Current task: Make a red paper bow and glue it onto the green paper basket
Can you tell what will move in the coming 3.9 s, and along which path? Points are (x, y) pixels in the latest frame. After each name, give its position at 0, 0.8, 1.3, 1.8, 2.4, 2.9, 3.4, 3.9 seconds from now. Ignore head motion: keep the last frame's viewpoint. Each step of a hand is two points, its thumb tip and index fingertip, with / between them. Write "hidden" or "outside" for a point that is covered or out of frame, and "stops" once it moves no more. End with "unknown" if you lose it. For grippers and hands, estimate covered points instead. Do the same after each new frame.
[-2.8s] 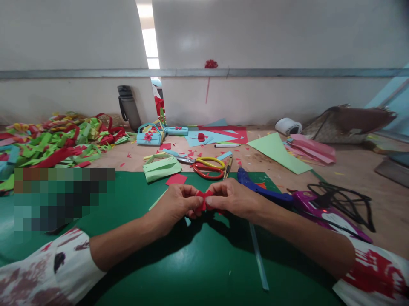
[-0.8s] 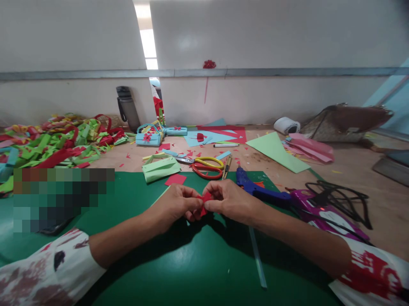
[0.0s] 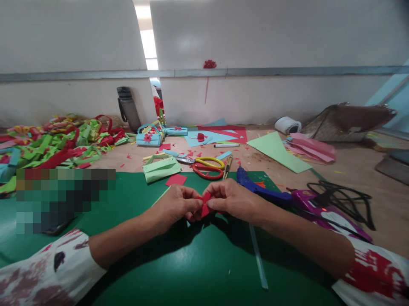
red paper bow: (205, 204) (205, 205) (204, 199) (201, 195) (203, 202) (203, 200) (205, 205) (202, 201)
left hand: (207, 205)/(202, 211) (206, 204)/(201, 210) (208, 190)/(199, 200) (206, 195)/(197, 196) (208, 204)/(201, 208) (208, 204)/(202, 207) (208, 206)/(203, 211) (205, 202)/(200, 206)
right hand: (208, 207)/(205, 205) (205, 197)/(212, 207) (208, 192)/(213, 203) (204, 183)/(207, 192) (205, 194)/(208, 205) (208, 205)/(207, 208) (210, 208)/(209, 211) (208, 194)/(209, 202)

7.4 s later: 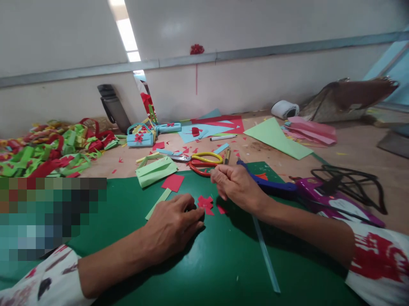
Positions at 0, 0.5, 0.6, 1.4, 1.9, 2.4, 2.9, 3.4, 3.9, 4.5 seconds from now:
green paper basket: (156, 171) (156, 171) (156, 171) (156, 171) (156, 171) (156, 171) (160, 170) (168, 163) (196, 178) (201, 175)
left hand: (201, 221)/(204, 216) (199, 220)/(201, 217) (199, 221)/(201, 217) (197, 225)/(198, 218) (199, 230)/(199, 222) (134, 160)/(132, 161) (149, 159)/(146, 157) (151, 141)/(151, 148) (179, 154)/(173, 160) (182, 162)/(200, 167)
right hand: (209, 172)/(215, 186) (212, 196)/(200, 193) (214, 198)/(199, 198) (214, 193)/(198, 183) (217, 181)/(210, 178) (211, 188)/(209, 185) (209, 190)/(205, 185) (204, 185)/(205, 159) (206, 183)/(203, 171) (212, 172)/(207, 172)

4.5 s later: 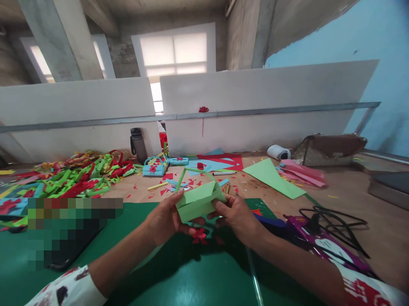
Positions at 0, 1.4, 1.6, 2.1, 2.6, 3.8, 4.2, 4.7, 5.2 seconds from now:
green paper basket: (200, 202) (201, 212) (201, 213) (198, 212) (196, 217) (199, 216) (206, 209) (197, 200) (197, 199)
left hand: (187, 190)/(200, 197) (195, 213)/(196, 205) (195, 218)/(197, 206) (195, 218)/(196, 204) (191, 204)/(199, 208) (193, 205)/(200, 213) (205, 232)/(209, 199) (189, 210)/(194, 187) (190, 212)/(189, 186)
right hand: (208, 201)/(205, 201) (212, 206)/(208, 192) (213, 206)/(207, 193) (218, 206)/(202, 204) (207, 225)/(201, 206) (207, 217)/(203, 200) (214, 218)/(207, 194) (215, 202)/(215, 192) (219, 200)/(216, 201)

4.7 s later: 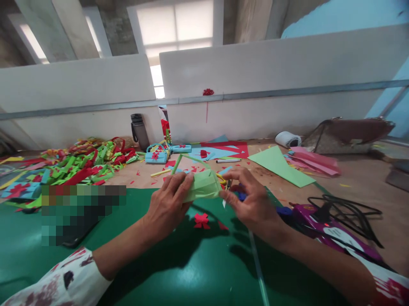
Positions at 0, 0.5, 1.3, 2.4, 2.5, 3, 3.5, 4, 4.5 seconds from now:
green paper basket: (200, 186) (200, 185) (204, 190) (201, 195) (202, 195) (203, 196) (201, 201) (202, 205) (201, 207)
left hand: (192, 196)/(197, 173) (193, 198)/(192, 172) (193, 201)/(199, 181) (204, 205)/(205, 185) (203, 204)/(203, 184) (208, 208)/(204, 181) (198, 202)/(200, 182) (200, 201)/(206, 186) (200, 198)/(205, 190)
right hand: (220, 189)/(219, 178) (223, 187)/(220, 187) (218, 196)/(218, 198) (213, 203)/(217, 209) (213, 199)/(218, 205) (216, 186)/(204, 194) (210, 207)/(204, 201) (209, 215)/(206, 209) (208, 224)/(205, 211)

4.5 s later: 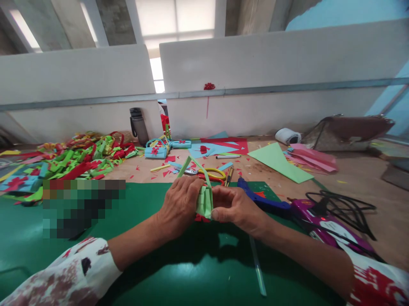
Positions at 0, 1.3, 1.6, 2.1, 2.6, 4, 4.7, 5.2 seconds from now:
green paper basket: (203, 201) (204, 201) (204, 200) (198, 197) (204, 193) (202, 192) (206, 191) (208, 191)
left hand: (201, 193)/(206, 184) (205, 194)/(207, 189) (204, 195)/(208, 186) (209, 193)/(216, 176) (192, 188)/(200, 175) (208, 211)/(202, 183) (201, 204)/(190, 169) (202, 208)/(197, 166)
right hand: (209, 218)/(206, 205) (212, 199)/(212, 204) (214, 197)/(211, 196) (204, 201)/(204, 178) (208, 202)/(214, 168) (215, 203)/(205, 182) (214, 199)/(209, 178) (212, 199)/(209, 179)

